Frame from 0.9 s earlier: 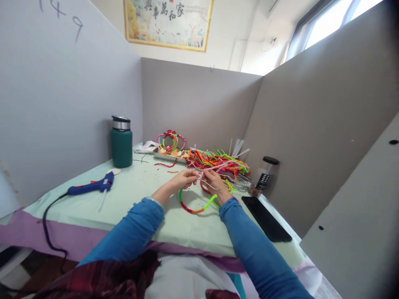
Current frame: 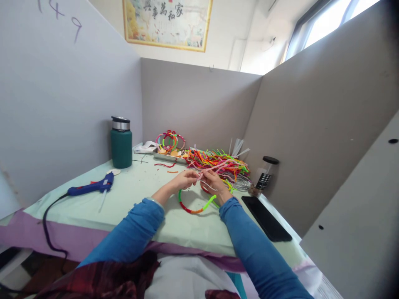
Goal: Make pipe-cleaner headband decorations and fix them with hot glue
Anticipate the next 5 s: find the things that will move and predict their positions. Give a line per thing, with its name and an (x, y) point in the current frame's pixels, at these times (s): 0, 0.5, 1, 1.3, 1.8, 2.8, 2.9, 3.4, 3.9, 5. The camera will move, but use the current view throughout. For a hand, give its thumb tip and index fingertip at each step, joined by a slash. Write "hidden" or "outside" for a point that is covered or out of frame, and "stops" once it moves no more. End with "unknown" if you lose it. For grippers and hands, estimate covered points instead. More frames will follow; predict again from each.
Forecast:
multicolored pipe-cleaner-wrapped headband: (191, 212) (192, 212) (191, 212) (192, 211) (193, 206) (192, 200) (193, 200) (193, 199) (194, 201) (188, 207)
left hand: (198, 181)/(198, 179) (199, 180)/(197, 178) (202, 180)/(197, 179) (201, 179)/(196, 178) (199, 176)/(194, 174) (192, 171)/(190, 174) (192, 172)/(189, 174) (194, 174)/(192, 175) (195, 174)/(193, 175) (196, 174)/(192, 178)
right hand: (203, 171)/(204, 173) (203, 171)/(204, 173) (202, 171)/(202, 174) (199, 173)/(201, 176) (194, 175)/(199, 181) (195, 175)/(195, 181) (195, 175)/(195, 181) (193, 176)/(194, 182) (197, 171)/(195, 182) (205, 167)/(202, 172)

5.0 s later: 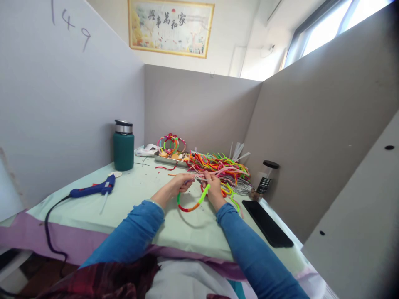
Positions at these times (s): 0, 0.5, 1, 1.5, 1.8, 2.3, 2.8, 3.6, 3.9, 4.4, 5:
multicolored pipe-cleaner-wrapped headband: (188, 210) (191, 194) (191, 198) (190, 195) (190, 194) (192, 196) (188, 191) (186, 216) (186, 205) (191, 193) (194, 199)
light pink pipe cleaner: (217, 173) (214, 175) (214, 175) (214, 177) (213, 174) (211, 175) (210, 175) (204, 177) (206, 173) (207, 173) (210, 173)
left hand: (196, 177)/(192, 181) (189, 170)/(183, 174) (191, 175)/(187, 177) (191, 176)/(188, 179) (191, 175)/(189, 179) (196, 179)/(191, 180) (193, 173)/(190, 179) (203, 183)/(198, 190) (196, 174)/(193, 180) (191, 170)/(187, 174) (194, 175)/(194, 176)
right hand: (205, 171)/(202, 176) (198, 176)/(198, 185) (197, 176)/(194, 177) (200, 175)/(195, 173) (197, 177)/(192, 174) (198, 175)/(194, 170) (201, 176)/(200, 175) (204, 172)/(201, 178) (203, 173)/(204, 179) (198, 176)/(201, 183) (202, 173)/(196, 174)

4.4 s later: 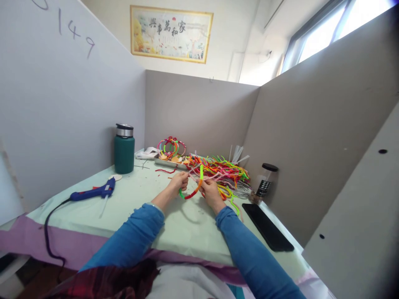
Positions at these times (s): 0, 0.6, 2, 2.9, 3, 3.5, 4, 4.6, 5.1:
multicolored pipe-cleaner-wrapped headband: (191, 196) (194, 202) (185, 219) (193, 200) (193, 202) (193, 204) (191, 206) (186, 222) (193, 204)
light pink pipe cleaner: (207, 176) (210, 176) (208, 176) (210, 180) (210, 181) (211, 180) (187, 170) (203, 169) (207, 176)
left hand: (191, 173)/(186, 177) (194, 178)/(194, 179) (198, 188)/(196, 194) (193, 175)/(190, 179) (193, 175)/(191, 179) (195, 181)/(196, 182) (193, 179)/(193, 184) (199, 192)/(197, 196) (194, 176)/(190, 179)
right hand: (198, 180)/(201, 186) (201, 177)/(196, 177) (198, 178)/(197, 188) (197, 180)/(197, 183) (196, 180)/(196, 185) (198, 178)/(195, 184) (197, 180)/(196, 185) stops

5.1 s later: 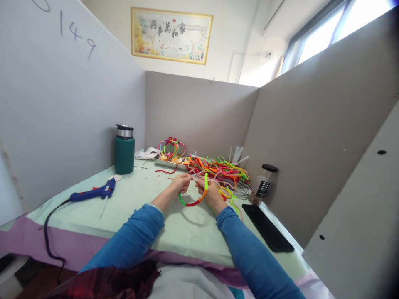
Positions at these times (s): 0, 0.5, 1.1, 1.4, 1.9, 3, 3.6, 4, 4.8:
multicolored pipe-cleaner-wrapped headband: (193, 204) (194, 205) (191, 207) (187, 214) (195, 217) (193, 208) (187, 216) (189, 212) (194, 206)
light pink pipe cleaner: (208, 177) (205, 176) (194, 165) (205, 171) (208, 178) (205, 177) (206, 174) (206, 178) (204, 177)
left hand: (194, 176)/(190, 180) (193, 180)/(196, 178) (195, 176)/(193, 183) (197, 185)/(195, 191) (197, 180)/(197, 181) (197, 181)/(197, 183) (200, 188)/(196, 194) (197, 180)/(195, 188) (194, 176)/(194, 180)

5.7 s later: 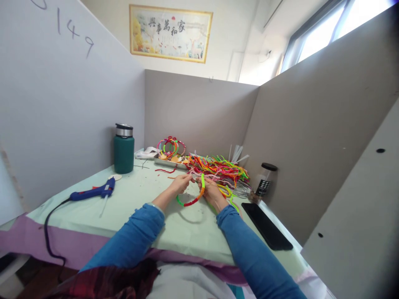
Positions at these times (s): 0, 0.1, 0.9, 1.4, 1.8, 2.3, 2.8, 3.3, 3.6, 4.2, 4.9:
multicolored pipe-cleaner-wrapped headband: (191, 203) (191, 203) (187, 214) (191, 205) (195, 203) (192, 204) (192, 203) (190, 199) (190, 197) (190, 201) (190, 202)
light pink pipe cleaner: (198, 174) (198, 174) (207, 173) (199, 174) (200, 175) (200, 177) (199, 177) (198, 173) (198, 172) (208, 173) (202, 176)
left hand: (194, 174)/(193, 182) (194, 175)/(194, 183) (198, 184)/(195, 190) (196, 177)/(192, 181) (194, 176)/(195, 178) (198, 183)/(199, 182) (197, 179)/(196, 187) (192, 173)/(191, 184) (190, 173)/(188, 183) (196, 179)/(193, 188) (195, 177)/(192, 187)
right hand: (199, 179)/(198, 179) (200, 179)/(199, 178) (198, 178)/(197, 181) (201, 178)/(202, 182) (197, 181)/(197, 186) (197, 179)/(195, 183) (199, 177)/(196, 176) (198, 179)/(197, 174) (199, 178)/(198, 178) (209, 174)/(209, 174) (207, 175)/(208, 178)

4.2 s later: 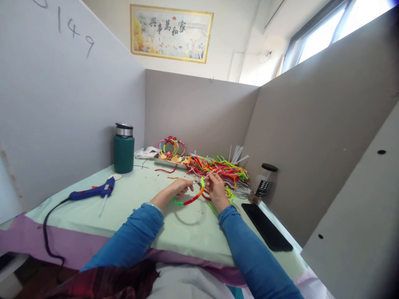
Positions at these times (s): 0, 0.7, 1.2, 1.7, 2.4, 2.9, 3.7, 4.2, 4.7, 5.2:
multicolored pipe-cleaner-wrapped headband: (190, 202) (189, 203) (188, 205) (189, 210) (193, 208) (186, 219) (196, 213) (195, 208) stops
light pink pipe cleaner: (208, 174) (202, 177) (207, 175) (200, 166) (191, 166) (206, 175) (203, 178) (199, 178) stops
left hand: (196, 180)/(193, 189) (195, 178)/(192, 187) (197, 184)/(193, 192) (196, 180)/(193, 188) (190, 173)/(189, 181) (197, 183)/(193, 191) (197, 182)/(195, 180) (195, 179)/(191, 183) (195, 185)/(195, 188) (194, 182)/(192, 185)
right hand: (209, 174)/(209, 175) (207, 175)/(208, 178) (210, 174)/(212, 177) (208, 174)/(207, 176) (199, 178)/(198, 185) (199, 179)/(197, 182) (195, 181)/(198, 187) (194, 181)/(197, 189) (196, 181)/(199, 186) (198, 180)/(199, 185)

